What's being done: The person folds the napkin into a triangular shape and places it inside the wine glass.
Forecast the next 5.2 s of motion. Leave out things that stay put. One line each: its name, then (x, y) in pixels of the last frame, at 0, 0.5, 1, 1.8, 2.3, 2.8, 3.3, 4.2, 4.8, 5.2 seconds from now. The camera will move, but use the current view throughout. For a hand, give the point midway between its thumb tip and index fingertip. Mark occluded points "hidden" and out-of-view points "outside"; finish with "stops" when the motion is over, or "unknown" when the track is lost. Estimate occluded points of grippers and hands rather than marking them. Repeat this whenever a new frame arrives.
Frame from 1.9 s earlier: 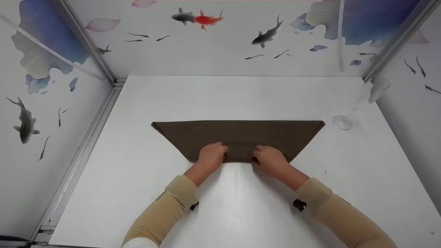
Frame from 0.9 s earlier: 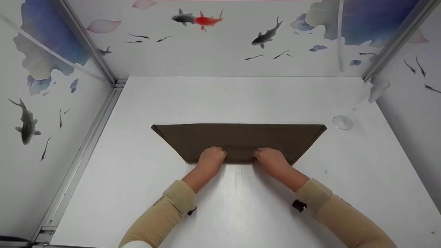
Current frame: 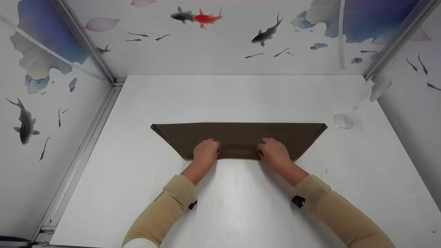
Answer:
left hand: (221, 152) (220, 156) (220, 161) (214, 151) (213, 150) (216, 153) (214, 153) (210, 146) stops
right hand: (262, 154) (262, 161) (264, 164) (267, 156) (269, 153) (269, 158) (269, 158) (274, 149) (274, 148) (274, 154)

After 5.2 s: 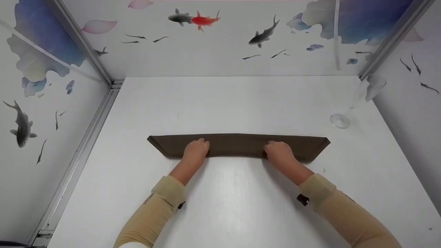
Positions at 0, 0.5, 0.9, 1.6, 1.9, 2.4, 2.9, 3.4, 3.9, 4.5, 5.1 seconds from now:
left hand: (208, 149) (209, 156) (206, 154) (204, 147) (203, 144) (206, 144) (207, 150) (204, 148) (204, 142) (205, 140) (211, 139)
right hand: (273, 154) (276, 160) (275, 160) (280, 152) (280, 150) (280, 149) (279, 154) (280, 149) (280, 143) (279, 140) (276, 142)

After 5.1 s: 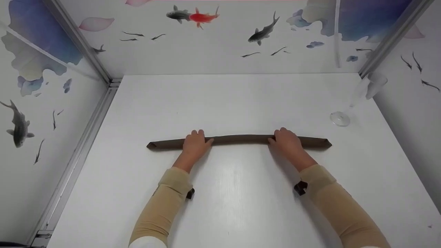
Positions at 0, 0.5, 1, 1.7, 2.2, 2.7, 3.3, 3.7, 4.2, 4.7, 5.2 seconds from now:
left hand: (211, 138) (211, 138) (211, 139) (222, 133) (237, 135) (236, 137) (239, 137) (239, 138) (239, 137) (238, 136) (231, 138)
right hand: (276, 141) (260, 139) (244, 138) (243, 139) (243, 139) (246, 140) (266, 138) (274, 138) (256, 138) (245, 140) (246, 140)

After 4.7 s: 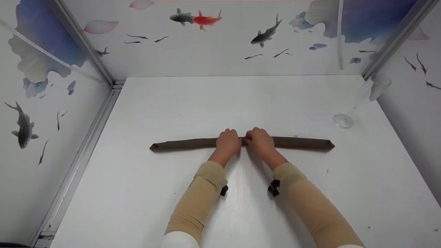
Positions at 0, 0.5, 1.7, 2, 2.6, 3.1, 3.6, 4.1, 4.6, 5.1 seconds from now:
brown cloth napkin: (243, 141) (241, 142) (241, 142) (242, 141) (242, 141) (242, 142) (244, 141) (247, 129) (249, 117) (245, 106)
left hand: (240, 138) (234, 140) (240, 141) (244, 140) (243, 140) (244, 141) (244, 143) (246, 130) (243, 117) (237, 104)
right hand: (248, 141) (249, 142) (249, 142) (248, 142) (249, 139) (249, 141) (249, 142) (254, 130) (261, 120) (265, 113)

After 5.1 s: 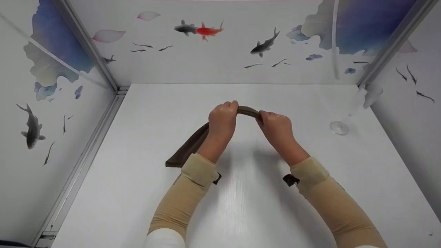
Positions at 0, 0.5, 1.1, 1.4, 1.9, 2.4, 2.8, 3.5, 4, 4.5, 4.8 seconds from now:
brown cloth napkin: (245, 111) (246, 102) (249, 102) (249, 100) (251, 98) (252, 94) (254, 95) (256, 94) (255, 87) stops
left hand: (237, 109) (239, 100) (249, 98) (241, 110) (238, 116) (233, 115) (243, 104) (252, 98) (253, 87) (253, 83) (253, 83)
right hand: (263, 119) (264, 114) (255, 101) (260, 101) (264, 100) (264, 93) (264, 96) (261, 96) (262, 88) stops

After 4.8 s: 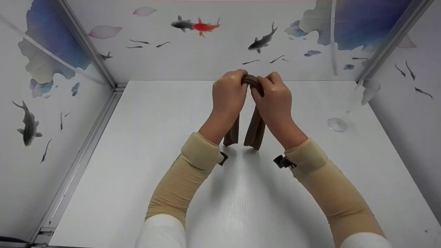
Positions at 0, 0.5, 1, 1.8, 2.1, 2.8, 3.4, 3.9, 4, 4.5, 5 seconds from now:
brown cloth napkin: (251, 81) (251, 79) (250, 79) (244, 76) (245, 78) (247, 79) (249, 94) (249, 102) (248, 105) (248, 109) (248, 111)
left hand: (249, 79) (248, 77) (247, 78) (240, 75) (240, 76) (245, 75) (247, 85) (251, 101) (251, 102) (251, 108) (252, 113)
right hand: (258, 84) (258, 84) (258, 82) (246, 94) (242, 95) (245, 90) (255, 89) (253, 92) (253, 92) (254, 88) (251, 90)

